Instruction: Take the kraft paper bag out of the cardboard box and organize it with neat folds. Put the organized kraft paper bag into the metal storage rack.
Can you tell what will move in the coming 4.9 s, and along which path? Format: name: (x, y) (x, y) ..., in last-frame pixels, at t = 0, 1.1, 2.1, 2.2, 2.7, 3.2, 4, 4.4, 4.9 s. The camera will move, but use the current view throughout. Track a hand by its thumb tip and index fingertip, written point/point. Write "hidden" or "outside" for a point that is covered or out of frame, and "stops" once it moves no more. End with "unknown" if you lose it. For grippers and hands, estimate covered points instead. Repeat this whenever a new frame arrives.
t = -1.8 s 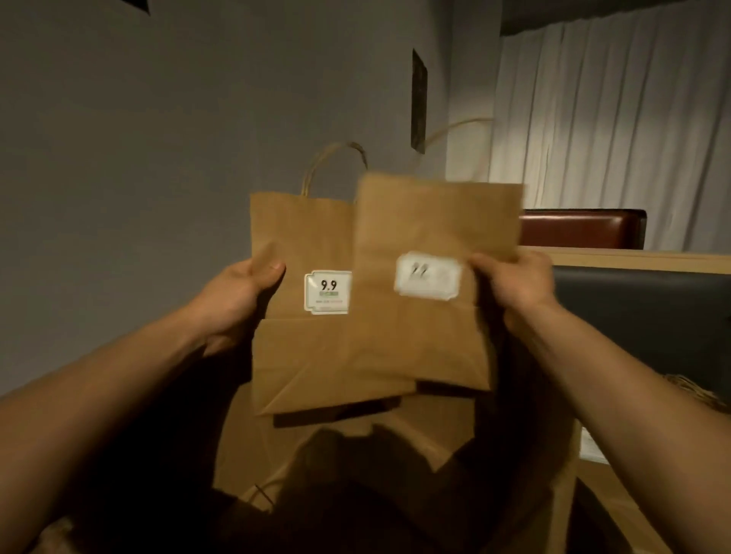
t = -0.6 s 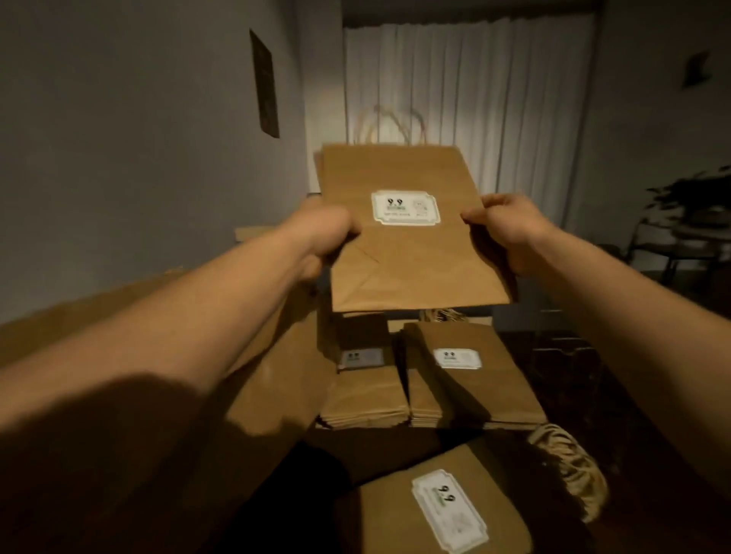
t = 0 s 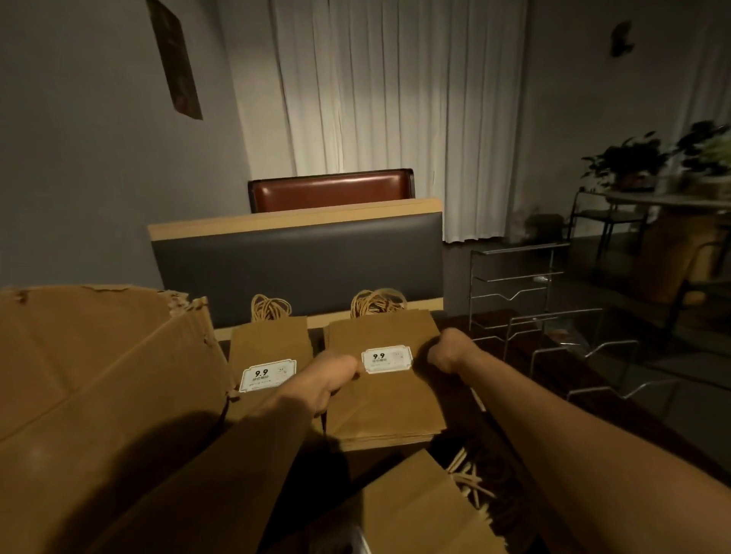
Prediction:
stack of large kraft bags: (386, 383) (394, 305) (387, 335) (383, 322) (513, 173) (612, 194) (592, 266) (588, 287) (531, 283)
metal wire storage rack: (543, 331) (543, 331) (543, 331) (543, 331) (543, 331) (543, 331) (543, 331) (543, 331) (519, 378)
left hand: (364, 373)/(367, 373) (362, 318)/(345, 293) (364, 346)/(339, 324) (362, 336)/(333, 314) (440, 266)/(382, 186) (528, 263)/(480, 191) (519, 315)/(479, 262) (527, 331)/(490, 296) (468, 350)/(440, 303)
right hand: (431, 351)/(430, 356) (434, 290)/(445, 289) (420, 320)/(435, 318) (418, 313)/(434, 309) (519, 175)/(527, 182) (601, 194)/(605, 192) (594, 265)/(594, 260) (612, 292)/(587, 292) (567, 289)/(560, 281)

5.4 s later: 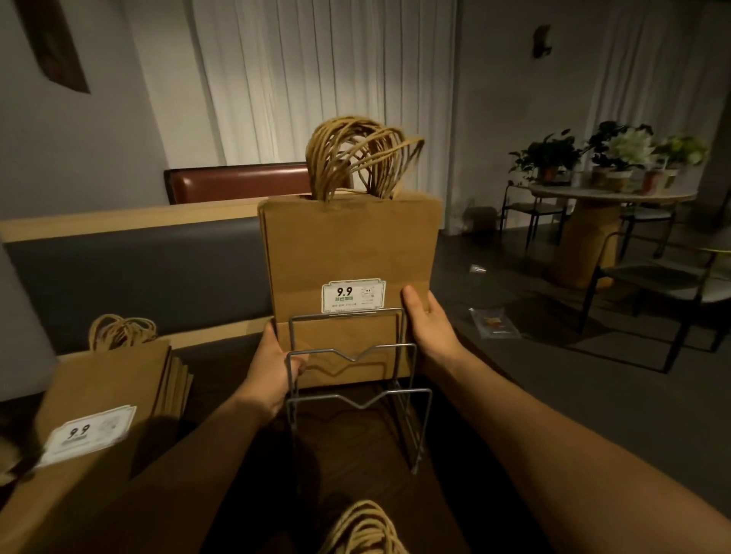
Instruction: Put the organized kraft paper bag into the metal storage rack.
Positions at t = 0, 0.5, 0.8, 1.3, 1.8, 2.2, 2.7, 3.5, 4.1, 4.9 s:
stack of large kraft bags: (348, 288) (310, 288) (306, 287) (258, 389) stops
stack of small kraft bags: (360, 537) (360, 537) (360, 537) (360, 537) outside outside outside (326, 229) (334, 286) (325, 346)
metal wire storage rack: (354, 383) (331, 381) (329, 380) (314, 418) stops
left hand: (303, 359)/(292, 318) (291, 353)/(278, 320) (292, 350)/(278, 320) (252, 429)/(230, 347) outside outside outside (276, 290)/(274, 251) (304, 337)/(296, 302) (282, 333)/(272, 320)
right hand: (400, 286)/(395, 288) (377, 288)/(377, 287) (377, 287)/(374, 289) (411, 299)/(415, 297) outside outside outside (310, 300)/(332, 230) (343, 348)/(350, 298) (347, 311)/(348, 301)

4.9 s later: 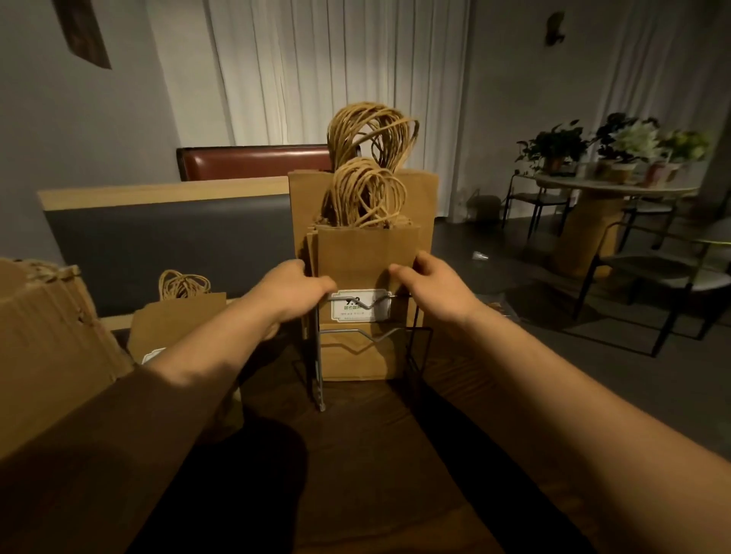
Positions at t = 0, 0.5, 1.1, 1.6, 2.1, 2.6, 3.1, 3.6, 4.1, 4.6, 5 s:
stack of small kraft bags: (183, 348) (183, 348) (183, 348) (183, 348) (174, 369) (183, 374) (184, 398) (213, 458) (246, 385) (383, 224) (394, 258)
left hand: (340, 279)/(324, 273) (330, 203)/(339, 223) (320, 214)/(345, 227) (136, 262)/(130, 258) (127, 376)/(127, 382) (160, 359)/(159, 371) (144, 411)/(122, 383) (201, 534)/(169, 516) (235, 507)/(217, 417) (361, 280)/(337, 267) unknown
right hand: (392, 263)/(390, 258) (403, 203)/(384, 221) (419, 196)/(411, 209) (208, 216)/(241, 155) (164, 355)/(204, 356) (180, 370)/(199, 361) (177, 421)/(207, 380) (212, 516)/(242, 445) (261, 482)/(284, 379) (380, 281)/(398, 215) (408, 322)/(408, 300)

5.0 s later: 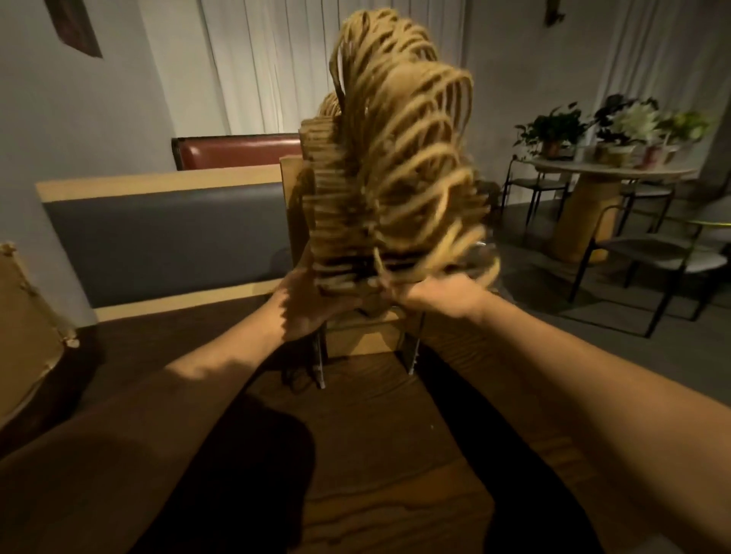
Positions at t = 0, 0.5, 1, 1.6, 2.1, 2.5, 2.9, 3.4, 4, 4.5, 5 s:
stack of small kraft bags: (383, 240) (371, 253) (372, 244) (377, 242) (382, 251) (385, 246) (387, 249) (391, 249) (395, 251) (391, 256) (379, 271)
right hand: (396, 300)/(397, 279) (373, 305)/(383, 251) (397, 290)/(394, 249) (398, 286)/(395, 253) (397, 293)/(392, 264) (397, 290)/(389, 263) (400, 291)/(390, 267) (398, 283)/(392, 261) (398, 282)/(390, 267) (389, 294)/(386, 274) (392, 304)/(388, 280)

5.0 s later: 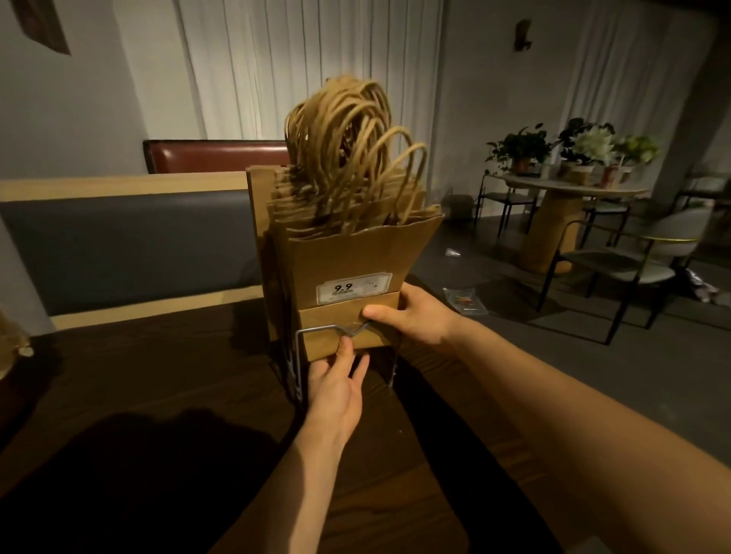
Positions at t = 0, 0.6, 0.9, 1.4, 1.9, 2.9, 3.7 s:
stack of small kraft bags: (352, 278) (346, 282) (347, 289) (345, 302) (344, 314) (351, 321) (354, 323)
left hand: (350, 339)/(343, 326) (365, 348)/(344, 334) (363, 352)/(356, 346) (358, 391)/(362, 403) (341, 315)/(280, 259) (346, 279)/(283, 227) (318, 206)/(294, 212)
right hand: (364, 310)/(361, 287) (375, 317)/(373, 286) (369, 282)/(374, 247) (366, 290)/(378, 265) (363, 295)/(370, 272) (377, 313)/(372, 271) (403, 202)/(398, 195)

